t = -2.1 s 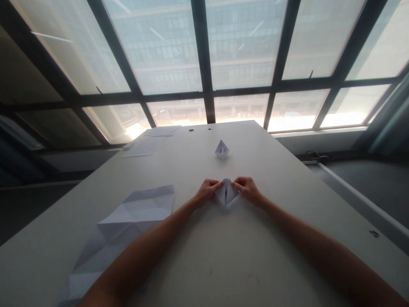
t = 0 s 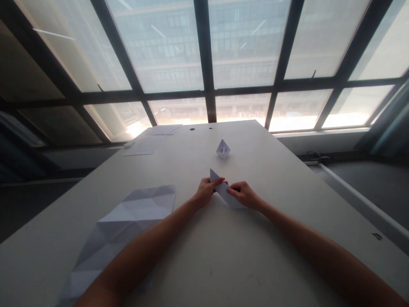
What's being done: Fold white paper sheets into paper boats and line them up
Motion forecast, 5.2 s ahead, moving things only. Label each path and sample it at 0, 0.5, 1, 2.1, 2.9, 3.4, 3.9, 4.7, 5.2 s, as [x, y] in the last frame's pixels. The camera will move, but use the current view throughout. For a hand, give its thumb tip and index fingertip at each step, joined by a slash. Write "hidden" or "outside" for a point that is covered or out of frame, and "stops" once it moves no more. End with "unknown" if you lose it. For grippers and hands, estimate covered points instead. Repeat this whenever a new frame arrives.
white paper boat: [226, 191] [228, 187] [227, 187] [220, 182] [221, 175] [222, 186] [229, 188] [229, 186] [231, 183]
left hand: [223, 179]/[224, 181] [220, 176]/[227, 180] [223, 179]/[228, 182] [209, 168]/[212, 170] [223, 177]/[224, 176] [228, 185]/[229, 186] [229, 187]/[229, 191] [226, 189]/[226, 188] [226, 186]/[229, 184]
right hand: [227, 190]/[235, 197] [231, 186]/[234, 194] [226, 191]/[230, 197] [227, 193]/[231, 200] [231, 190]/[226, 187] [229, 184]/[226, 179] [232, 187]/[231, 187] [235, 189]/[236, 185] [234, 186]/[233, 180]

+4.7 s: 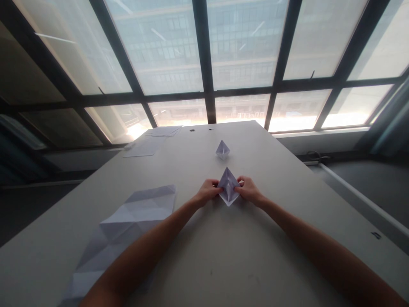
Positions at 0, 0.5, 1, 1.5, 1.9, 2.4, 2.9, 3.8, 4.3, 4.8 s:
white paper boat: [229, 187] [231, 183] [230, 185] [231, 184] [230, 186] [230, 188] [229, 188] [238, 165] [239, 149] [239, 149]
right hand: [235, 190]/[236, 185] [234, 187]/[233, 181] [236, 189]/[231, 182] [237, 187]/[233, 179] [235, 187]/[233, 179] [236, 184]/[237, 178] [234, 177]/[235, 182] [238, 164]/[242, 164] [239, 147]/[242, 145] [239, 144]/[243, 143]

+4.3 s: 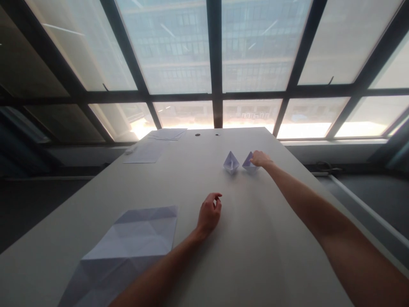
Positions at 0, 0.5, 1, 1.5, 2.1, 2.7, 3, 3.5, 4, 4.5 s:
creased white paper sheet: [126, 257] [126, 257] [126, 257] [126, 257] [126, 257] [138, 262] [165, 242] [242, 216] [242, 216] [240, 213]
left hand: [219, 200]/[223, 196] [218, 199]/[222, 196] [217, 191]/[223, 191] [164, 212]/[171, 211] [154, 227]/[162, 221] [141, 224]/[149, 216] [163, 197]/[171, 193] [229, 197]/[234, 191] [232, 202]/[236, 198] [229, 206]/[231, 196]
right hand: [250, 160]/[253, 158] [251, 156]/[254, 156] [254, 154]/[253, 161] [188, 219]/[186, 222] [171, 244]/[174, 231] [167, 231]/[169, 232] [195, 209]/[198, 208] [259, 198]/[258, 198] [258, 199]/[257, 197] [259, 196]/[257, 193]

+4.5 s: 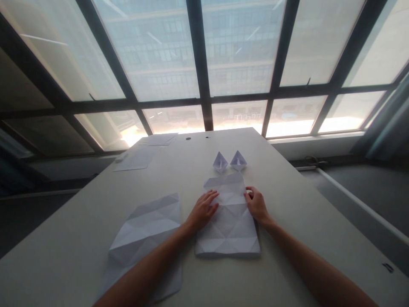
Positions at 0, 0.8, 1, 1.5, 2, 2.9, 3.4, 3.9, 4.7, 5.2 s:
creased white paper sheet: [226, 208] [228, 211] [228, 212] [228, 217] [229, 217] stops
left hand: [218, 204]/[220, 194] [223, 213]/[222, 197] [222, 209]/[220, 196] [220, 209]/[219, 194] unknown
right hand: [245, 192]/[244, 190] [232, 209]/[231, 195] [232, 214]/[231, 197] [221, 205]/[219, 192] [237, 195]/[239, 183] [228, 205]/[227, 192] [241, 195]/[241, 184] [221, 216]/[220, 197] [237, 198]/[238, 187] [237, 197]/[238, 187]

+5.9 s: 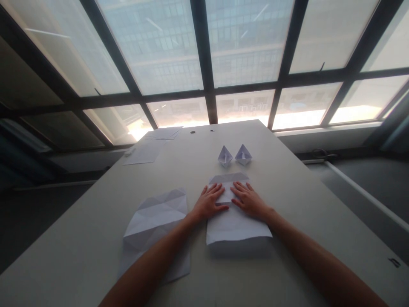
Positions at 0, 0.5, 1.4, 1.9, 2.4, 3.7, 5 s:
creased white paper sheet: [233, 206] [231, 206] [227, 193] [228, 194] [233, 198] [233, 203] [231, 206]
left hand: [228, 207]/[225, 188] [225, 201]/[226, 192] [207, 182]/[208, 189] [211, 188]/[212, 182] [229, 206]/[229, 190] stops
right hand: [234, 199]/[231, 186] [234, 204]/[230, 191] [241, 187]/[240, 184] [243, 188]/[241, 180] [242, 190]/[239, 178] [237, 193]/[239, 181] [230, 201]/[227, 187]

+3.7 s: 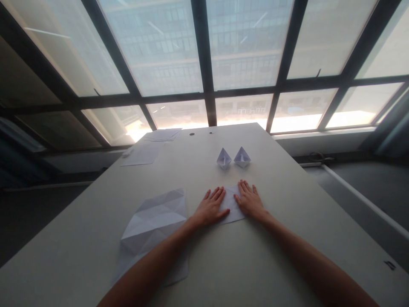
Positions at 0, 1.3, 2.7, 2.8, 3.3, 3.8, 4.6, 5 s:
right hand: [235, 195]/[238, 183] [228, 203]/[226, 190] [233, 198]/[235, 185] [233, 197]/[236, 185] unknown

